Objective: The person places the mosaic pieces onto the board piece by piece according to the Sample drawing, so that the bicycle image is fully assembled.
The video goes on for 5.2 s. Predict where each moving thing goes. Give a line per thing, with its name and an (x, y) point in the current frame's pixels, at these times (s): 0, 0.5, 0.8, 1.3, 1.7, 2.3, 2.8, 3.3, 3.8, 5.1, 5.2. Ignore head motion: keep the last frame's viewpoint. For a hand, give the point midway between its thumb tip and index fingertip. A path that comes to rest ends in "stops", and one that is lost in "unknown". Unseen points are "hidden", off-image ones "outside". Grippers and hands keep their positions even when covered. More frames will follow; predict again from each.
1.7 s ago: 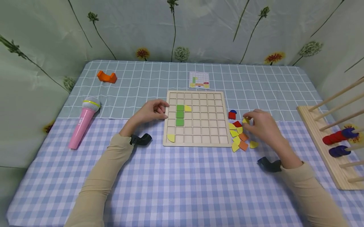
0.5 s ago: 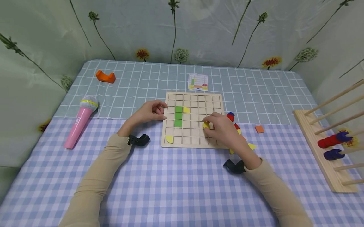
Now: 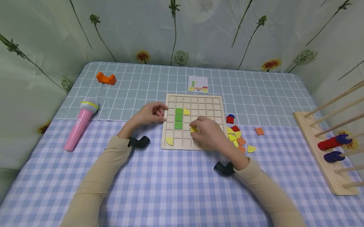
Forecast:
yellow quarter-circle mosaic piece: (193, 130) (182, 132) (179, 134) stops
right hand: (190, 129) (179, 132) (176, 133) (175, 133) (176, 133) (196, 136) (224, 140) (243, 148) (249, 150) (249, 148) (248, 147)

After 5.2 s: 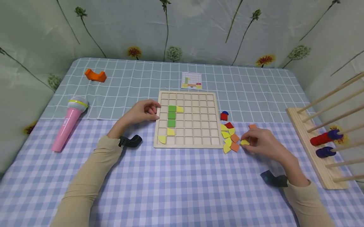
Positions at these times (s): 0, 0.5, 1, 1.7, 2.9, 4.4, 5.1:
yellow quarter-circle mosaic piece: (245, 143) (228, 141) (202, 139) (178, 140) (170, 139) stops
right hand: (241, 145) (225, 144) (198, 143) (174, 142) (170, 139) (218, 130) (221, 128)

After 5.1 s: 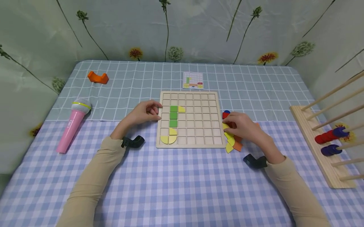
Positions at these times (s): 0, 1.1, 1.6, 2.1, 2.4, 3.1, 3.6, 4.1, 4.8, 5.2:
yellow quarter-circle mosaic piece: (225, 126) (225, 127) (209, 125) (193, 128) (183, 129) (165, 131) stops
right hand: (223, 127) (223, 128) (206, 128) (189, 130) (180, 130) (163, 132) (162, 133) (161, 135) (175, 131) (193, 130)

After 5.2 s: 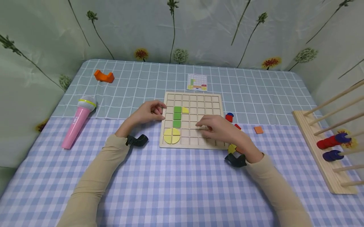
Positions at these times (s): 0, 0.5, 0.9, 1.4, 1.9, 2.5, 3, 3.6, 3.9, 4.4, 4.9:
orange square mosaic piece: (240, 140) (240, 140) (240, 140) (240, 140) (241, 140) (242, 140) (235, 138) (216, 133) (205, 136) (191, 136) (186, 136)
right hand: (197, 131) (220, 127) (237, 130) (242, 140) (240, 142) (242, 142) (235, 142) (215, 136) (206, 137) (192, 139) (185, 137)

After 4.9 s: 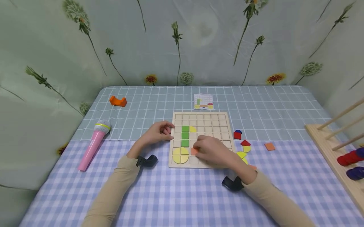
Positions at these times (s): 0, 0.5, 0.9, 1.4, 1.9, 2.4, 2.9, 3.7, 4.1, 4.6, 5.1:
orange square mosaic piece: (270, 146) (270, 146) (270, 146) (270, 146) (269, 147) (268, 147) (267, 147) (268, 147) (266, 144) (254, 144) (238, 147)
right hand: (192, 153) (193, 153) (204, 150) (229, 147) (255, 145) (268, 147) (268, 149) (267, 147) (265, 145) (251, 145) (235, 148)

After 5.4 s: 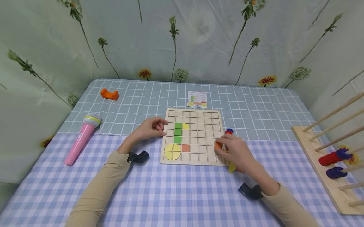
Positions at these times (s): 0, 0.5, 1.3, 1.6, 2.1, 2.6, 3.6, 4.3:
orange square mosaic piece: (218, 146) (204, 146) (194, 148) stops
right hand: (215, 147) (199, 146) (190, 149) (189, 148) (206, 146) (234, 152) (239, 168) (242, 168)

